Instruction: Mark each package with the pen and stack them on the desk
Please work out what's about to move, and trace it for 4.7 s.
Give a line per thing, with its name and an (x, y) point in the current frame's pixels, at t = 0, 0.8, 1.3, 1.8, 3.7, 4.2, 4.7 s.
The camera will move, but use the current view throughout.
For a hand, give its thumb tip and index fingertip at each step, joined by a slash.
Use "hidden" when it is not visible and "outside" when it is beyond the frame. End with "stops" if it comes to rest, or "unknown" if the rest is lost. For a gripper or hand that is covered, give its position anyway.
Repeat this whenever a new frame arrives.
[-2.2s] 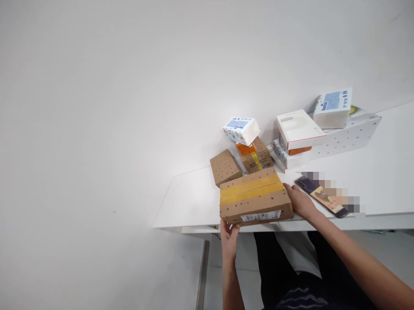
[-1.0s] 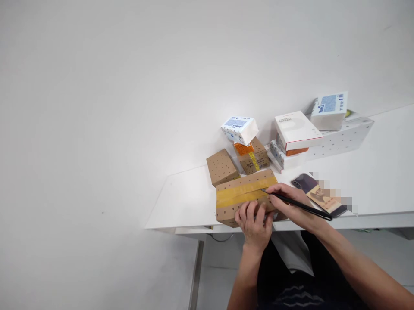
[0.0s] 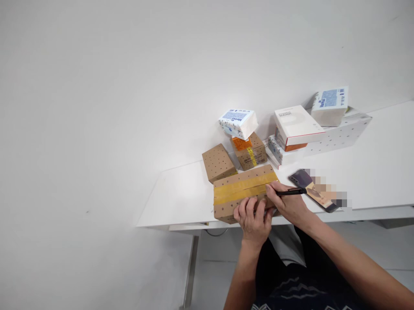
cardboard box with wide yellow tape and white label: (247, 194) (251, 193) (253, 194) (256, 194) hidden hidden hidden
smartphone with illustrated case: (316, 190) (316, 190) (319, 191) (344, 201) (305, 232) (301, 230) (308, 227)
right hand: (266, 187)/(271, 196) (283, 194)/(285, 194) (305, 191)/(311, 182) (335, 191)/(324, 185) (287, 206)/(262, 212) (286, 205)/(261, 209) (294, 204)/(270, 207)

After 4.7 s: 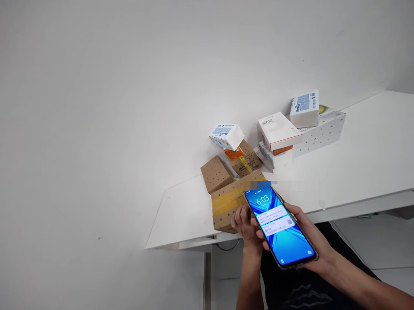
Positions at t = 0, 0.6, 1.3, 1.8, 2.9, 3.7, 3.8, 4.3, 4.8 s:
cardboard box with wide yellow tape and white label: hidden (197, 217) (172, 200) stops
flat dotted cardboard box with narrow yellow tape: (217, 173) (217, 173) (217, 173) (213, 175) (215, 206) (243, 207) (242, 207) stops
smartphone with illustrated case: (279, 226) (326, 196) (315, 197) (311, 198) (315, 188) stops
right hand: (277, 206)/(257, 212) (329, 186)/(313, 183) (315, 186)/(308, 187) (306, 188)/(304, 185) (298, 190)/(298, 180) (270, 204)/(269, 188) (270, 204)/(269, 188) (258, 201)/(254, 186) (256, 203)/(256, 189)

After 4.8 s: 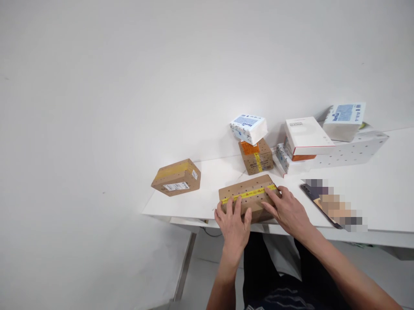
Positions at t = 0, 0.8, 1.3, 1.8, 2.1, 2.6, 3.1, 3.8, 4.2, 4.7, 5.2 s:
flat dotted cardboard box with narrow yellow tape: (250, 199) (251, 199) (252, 202) (252, 201) (252, 201) (259, 200) stops
black pen: (283, 197) (283, 197) (283, 197) (281, 196) (287, 195) (310, 180) (254, 181) (245, 186) (246, 186) (246, 186) (284, 178)
left hand: (246, 209)/(240, 198) (234, 218)/(225, 205) (226, 210)/(224, 203) (236, 217)/(237, 211) (245, 212)/(247, 211) (255, 212)/(253, 205) (250, 203)/(248, 198) (248, 203)/(246, 199) (249, 203)/(246, 200) stops
right hand: (264, 202)/(266, 189) (277, 212)/(278, 202) (276, 201)/(274, 196) (283, 199)/(287, 199) (289, 198)/(292, 203) (295, 184)/(292, 183) (243, 180)/(247, 182) (238, 186)/(241, 190) (239, 186)/(240, 190) (239, 186)/(241, 190) (268, 170)/(267, 172)

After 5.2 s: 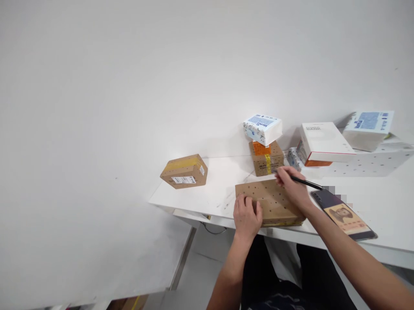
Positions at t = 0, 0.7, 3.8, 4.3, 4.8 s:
black pen: (299, 180) (304, 205) stops
smartphone with illustrated case: (343, 215) (342, 209) (268, 207) (360, 201) (354, 212)
left hand: (256, 203)/(254, 202) (257, 202)/(254, 200) (256, 205)/(254, 194) (260, 204)/(254, 195) (265, 212)/(256, 196)
right hand: (280, 171)/(278, 174) (316, 203)/(327, 201) (272, 196)/(254, 194) (349, 207)/(355, 195) (337, 210)/(341, 203)

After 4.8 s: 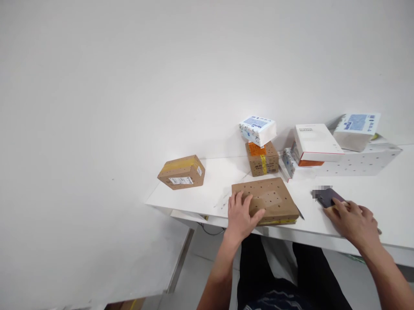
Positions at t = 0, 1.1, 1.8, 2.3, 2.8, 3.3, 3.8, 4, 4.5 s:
flat dotted cardboard box with narrow yellow tape: (265, 201) (217, 170) stops
white and blue tissue pack: (257, 131) (257, 131) (257, 127) (254, 166) (251, 204) (251, 204) (255, 207) stops
left hand: (260, 211)/(251, 196) (222, 179)/(210, 169) (261, 138)/(270, 125) unknown
right hand: (329, 208)/(333, 202) (270, 213)/(267, 211) (273, 216)/(269, 217) (277, 215)/(273, 215) (279, 213)/(276, 210) (273, 217)/(269, 206) (276, 213)/(271, 200) (277, 212)/(272, 201) (274, 218)/(271, 204)

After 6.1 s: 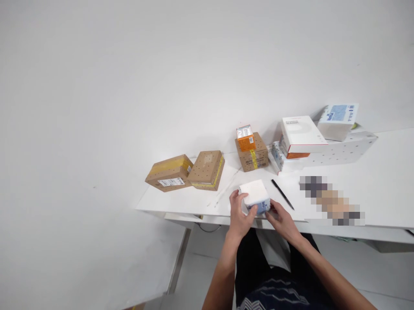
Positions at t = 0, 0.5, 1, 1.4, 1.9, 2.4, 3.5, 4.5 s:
black pen: (283, 194) (283, 194) (282, 193) (283, 189) (285, 176) (264, 177) (264, 178) (278, 192)
left hand: (254, 207)/(247, 196) (251, 205)/(250, 198) (252, 207)/(252, 200) (254, 205)/(255, 198) stops
right hand: (267, 212)/(266, 199) (267, 212)/(266, 200) (282, 195)/(286, 195) (284, 194)/(285, 196) (274, 180)/(274, 181) (251, 181)/(252, 185) (252, 181)/(254, 186) (298, 192)/(304, 186)

